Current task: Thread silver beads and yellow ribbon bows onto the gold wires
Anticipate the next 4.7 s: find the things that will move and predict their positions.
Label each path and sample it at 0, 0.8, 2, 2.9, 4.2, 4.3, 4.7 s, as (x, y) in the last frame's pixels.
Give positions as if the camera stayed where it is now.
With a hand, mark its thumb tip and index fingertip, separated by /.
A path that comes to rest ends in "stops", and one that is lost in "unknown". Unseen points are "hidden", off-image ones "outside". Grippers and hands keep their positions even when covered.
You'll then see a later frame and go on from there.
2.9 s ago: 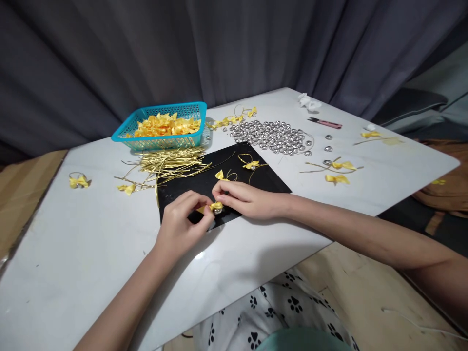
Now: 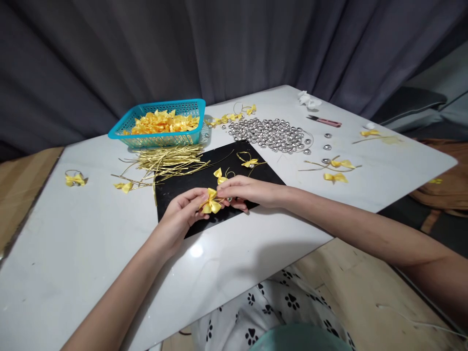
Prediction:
yellow ribbon bow with silver bead: (211, 202) (202, 195) (206, 196) (208, 193) (207, 196) stops
thin gold wire: (222, 201) (227, 171) (230, 158) hidden (217, 205) stops
left hand: (212, 194)/(213, 195) (203, 189)/(203, 185) (204, 189)/(204, 177) (206, 191)/(204, 196) (205, 192)/(203, 195) (208, 191)/(204, 195) (209, 192)/(201, 184)
right hand: (215, 195)/(224, 205) (234, 153)/(259, 158) (258, 127)/(254, 128) (213, 190)/(221, 197) (208, 197)/(217, 203) (208, 197)/(217, 202) (210, 195)/(204, 185)

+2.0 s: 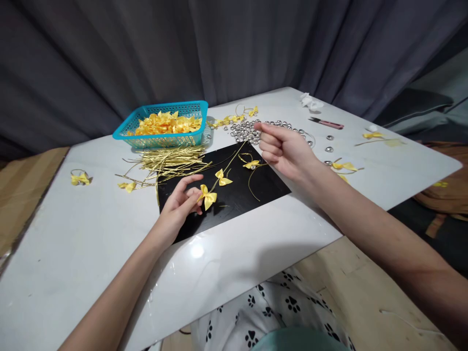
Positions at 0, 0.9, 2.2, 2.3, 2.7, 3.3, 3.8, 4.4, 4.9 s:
yellow ribbon bow with silver bead: (208, 197) (210, 194) (209, 197) (209, 197) (213, 197) (217, 195) (214, 203) stops
thin gold wire: (233, 160) hidden (219, 205) (219, 205) (222, 205) hidden hidden hidden hidden
left hand: (206, 190)/(207, 178) (208, 192)/(206, 196) (207, 193)/(205, 195) (210, 192)/(206, 195) (211, 192)/(203, 185) (213, 193)/(215, 194) (218, 198)/(216, 194) (219, 200)/(214, 195) (219, 200)/(212, 198)
right hand: (260, 130)/(256, 130) (216, 190)/(223, 198) (210, 198)/(219, 203) (210, 198)/(219, 203) (212, 196)/(207, 186) (208, 204)/(223, 201) (209, 207)/(222, 203) (213, 191)/(225, 193) (218, 206)/(219, 194)

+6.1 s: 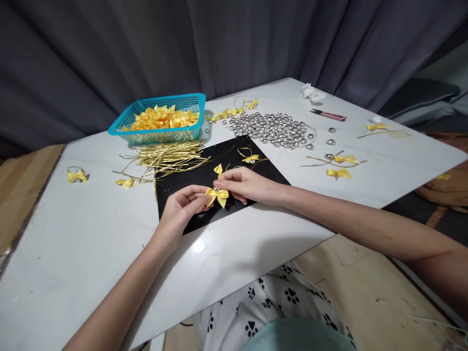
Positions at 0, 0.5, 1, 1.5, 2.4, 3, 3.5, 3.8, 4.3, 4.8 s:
yellow ribbon bow with silver bead: (216, 196) (211, 198) (206, 195) (209, 192) (213, 194) (207, 188) (212, 191) (214, 193) (209, 190) (213, 195)
left hand: (215, 194)/(211, 192) (215, 192)/(212, 198) (209, 189)/(207, 198) (210, 189)/(210, 193) (212, 190)/(212, 198) (209, 187)/(206, 190) (214, 191)/(211, 191) (216, 192)/(214, 191) (209, 188)/(208, 187) (213, 193)/(207, 189)
right hand: (210, 186)/(223, 194) (213, 195)/(217, 192) (213, 209)/(216, 201) (217, 188)/(219, 189) (216, 186)/(212, 186) (209, 192)/(214, 201) (211, 188)/(224, 199) (216, 184)/(226, 198) (212, 199)/(214, 182) (216, 184)/(225, 188)

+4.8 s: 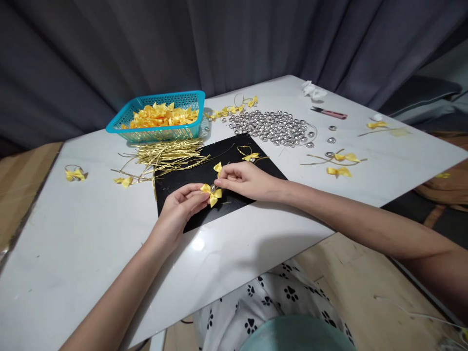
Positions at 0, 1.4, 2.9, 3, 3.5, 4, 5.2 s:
thin gold wire: hidden (225, 203) (223, 201) (221, 191) (225, 172) (227, 163) (219, 182)
left hand: (212, 192)/(207, 187) (213, 194)/(203, 197) (213, 187)/(207, 190) (211, 187)/(205, 190) (205, 188)/(202, 192) (209, 187)/(200, 194) (212, 187)/(208, 189)
right hand: (215, 182)/(224, 187) (216, 186)/(224, 189) (214, 196)/(219, 197) (218, 193)/(227, 196) (229, 165)/(241, 173) (231, 146)/(240, 157) (215, 197)/(220, 193)

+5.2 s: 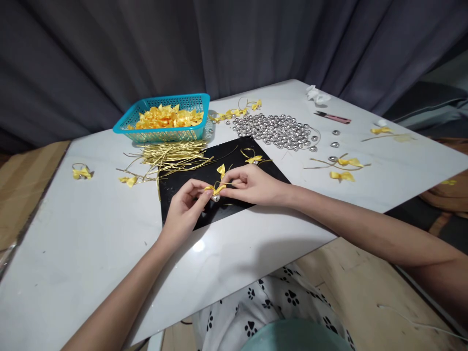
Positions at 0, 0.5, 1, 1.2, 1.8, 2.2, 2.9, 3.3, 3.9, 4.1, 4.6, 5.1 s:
yellow ribbon bow with silver bead: (215, 191) (215, 193) (214, 193) (212, 192) (222, 197) (223, 195) (199, 185) (204, 188) (204, 195) (203, 195) (208, 191) (221, 201)
thin gold wire: (222, 184) (229, 185) (242, 201) (239, 198) (226, 185) (233, 164) (263, 156) (252, 188) (230, 209) (230, 209) (229, 204) (241, 208)
left hand: (216, 189)/(211, 191) (214, 190)/(209, 194) (213, 188)/(207, 191) (213, 188)/(203, 186) (221, 196)/(220, 193) (221, 196)/(220, 198) (194, 184)/(192, 190) (201, 186)/(195, 195) (205, 191)/(200, 198) (206, 189)/(198, 199) (216, 192)/(213, 190) (222, 199)/(215, 201)
right hand: (218, 198)/(223, 194) (214, 194)/(225, 195) (213, 194)/(224, 198) (212, 197)/(223, 200) (227, 168)/(235, 177) (244, 146)/(250, 154) (338, 129)/(323, 132) (288, 130)/(276, 135) (222, 204)/(215, 212) (223, 206)/(212, 207) (224, 193)/(212, 196) (222, 192)/(217, 198)

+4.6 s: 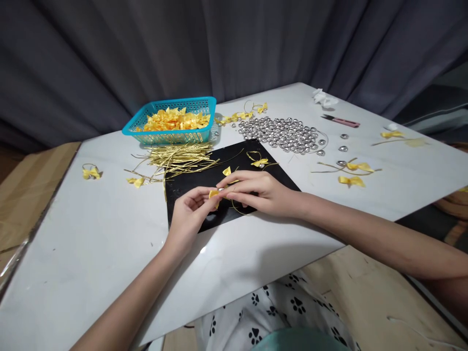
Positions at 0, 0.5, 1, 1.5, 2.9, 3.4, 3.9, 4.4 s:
yellow ribbon bow with silver bead: (215, 194) (228, 204) (224, 196) (228, 201) (227, 199) (227, 200) (227, 199) (223, 191)
thin gold wire: (236, 208) (248, 212) (252, 191) (246, 191) (236, 208) (235, 208) (234, 208) (228, 201)
left hand: (223, 195)/(220, 193) (229, 202)/(221, 204) (223, 198)/(217, 200) (223, 197)/(219, 198) (224, 198)/(219, 199) (224, 197)/(218, 199) (224, 198)/(219, 199) (220, 195)/(215, 192)
right hand: (232, 196)/(219, 199) (230, 195)/(224, 201) (253, 148)/(243, 162) (243, 164)/(228, 167) (244, 195)/(237, 199) (243, 195)/(238, 200) (243, 199)/(239, 203) (238, 203)/(238, 207)

